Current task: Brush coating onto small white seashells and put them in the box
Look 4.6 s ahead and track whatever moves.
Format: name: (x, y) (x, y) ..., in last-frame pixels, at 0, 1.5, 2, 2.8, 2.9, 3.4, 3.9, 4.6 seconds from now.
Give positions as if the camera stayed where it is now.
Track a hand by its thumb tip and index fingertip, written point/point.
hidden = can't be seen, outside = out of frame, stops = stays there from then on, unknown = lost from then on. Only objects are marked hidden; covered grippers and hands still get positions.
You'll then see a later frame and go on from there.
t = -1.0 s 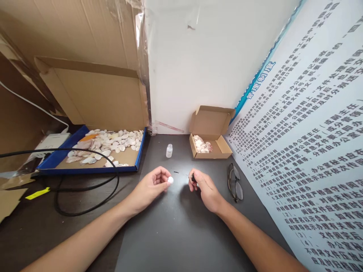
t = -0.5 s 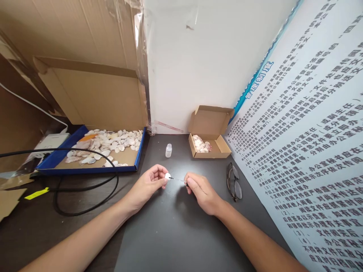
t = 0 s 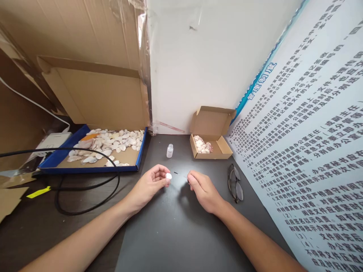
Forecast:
black bottle cap with applicator brush: (185, 178) (180, 182) (180, 181) (179, 183) (179, 183) (181, 179) (180, 182) (179, 182)
right hand: (190, 175)/(194, 187) (185, 182)/(187, 192) stops

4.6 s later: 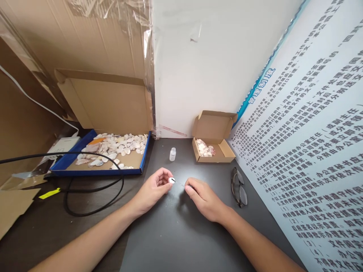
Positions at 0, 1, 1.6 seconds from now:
right hand: (186, 186)/(189, 194) (185, 186)/(185, 192) (184, 186)/(183, 182)

